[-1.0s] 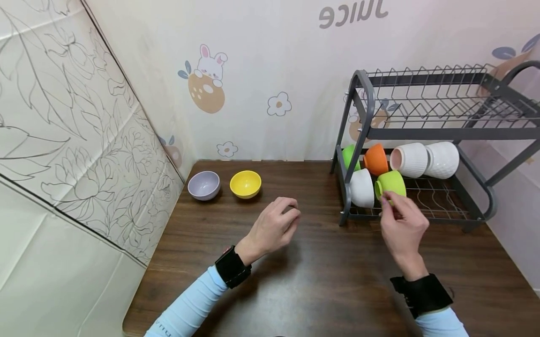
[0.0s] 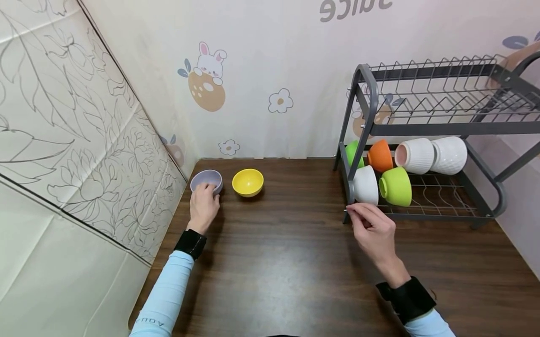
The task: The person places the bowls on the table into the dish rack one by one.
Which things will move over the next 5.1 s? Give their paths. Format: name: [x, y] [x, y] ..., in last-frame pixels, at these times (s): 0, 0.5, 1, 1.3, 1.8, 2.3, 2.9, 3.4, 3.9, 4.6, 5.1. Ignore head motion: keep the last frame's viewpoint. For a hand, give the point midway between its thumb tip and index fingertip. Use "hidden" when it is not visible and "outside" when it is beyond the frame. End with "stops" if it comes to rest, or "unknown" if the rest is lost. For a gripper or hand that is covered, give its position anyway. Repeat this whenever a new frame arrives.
lavender bowl: [207, 182] [206, 182] [206, 184] [207, 185] [212, 176] [236, 173] [261, 178] [279, 182] [308, 191] [315, 196] [318, 198]
left hand: [224, 192] [220, 194] [218, 197] [218, 196] [224, 190] [245, 189] [268, 195] [286, 201] [313, 211] [323, 219] [325, 220]
right hand: [359, 212] [360, 212] [364, 213] [365, 213] [364, 213] [365, 213] [359, 211] [347, 210] [341, 209] [339, 217] [338, 223]

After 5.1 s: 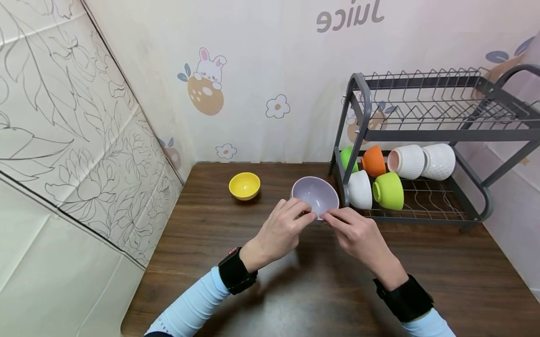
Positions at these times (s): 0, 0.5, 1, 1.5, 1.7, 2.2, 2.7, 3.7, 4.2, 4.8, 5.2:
lavender bowl: [315, 198] [325, 199] [350, 190] [377, 183] [388, 180] [424, 174] [424, 180] [420, 190] stops
left hand: [321, 221] [325, 222] [320, 218] [316, 221] [315, 221] [313, 222] [312, 223] [309, 225] stops
right hand: [334, 224] [342, 221] [370, 213] [400, 201] [408, 198] [443, 188] [451, 181] [444, 186] [445, 186] [449, 186] [450, 182]

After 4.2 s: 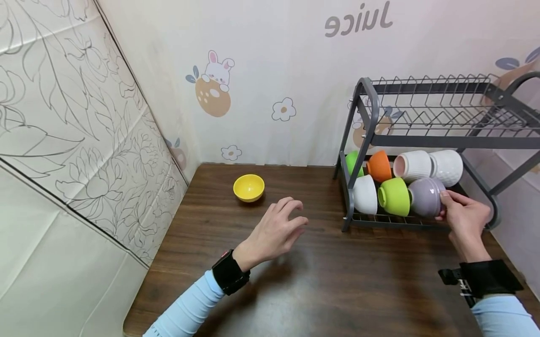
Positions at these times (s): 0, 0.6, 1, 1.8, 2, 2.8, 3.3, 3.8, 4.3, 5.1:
yellow bowl: [249, 188] [249, 188] [249, 188] [249, 188] [251, 185] [251, 187] [257, 182] [269, 181] [282, 184] [310, 193]
left hand: [313, 230] [315, 231] [313, 230] [264, 198] [259, 198] [257, 198] [264, 198] [277, 199] [287, 203] [314, 215]
right hand: [453, 192] [456, 193] [458, 189] [373, 214] [370, 216] [365, 222] [364, 222] [363, 222] [362, 220] [347, 220]

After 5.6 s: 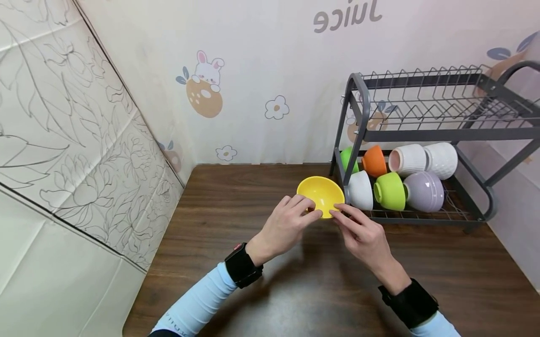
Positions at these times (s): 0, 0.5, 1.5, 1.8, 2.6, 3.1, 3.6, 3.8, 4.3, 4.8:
yellow bowl: [321, 197] [330, 196] [434, 175] [469, 173] [464, 192] [457, 193] stops
left hand: [326, 220] [333, 218] [354, 209] [353, 210] [353, 210] [354, 210] [354, 209] [353, 209] [353, 209] [322, 218]
right hand: [342, 220] [350, 219] [461, 195] [494, 187] [493, 193] [479, 195] [480, 194] [482, 196] [484, 199] [436, 214]

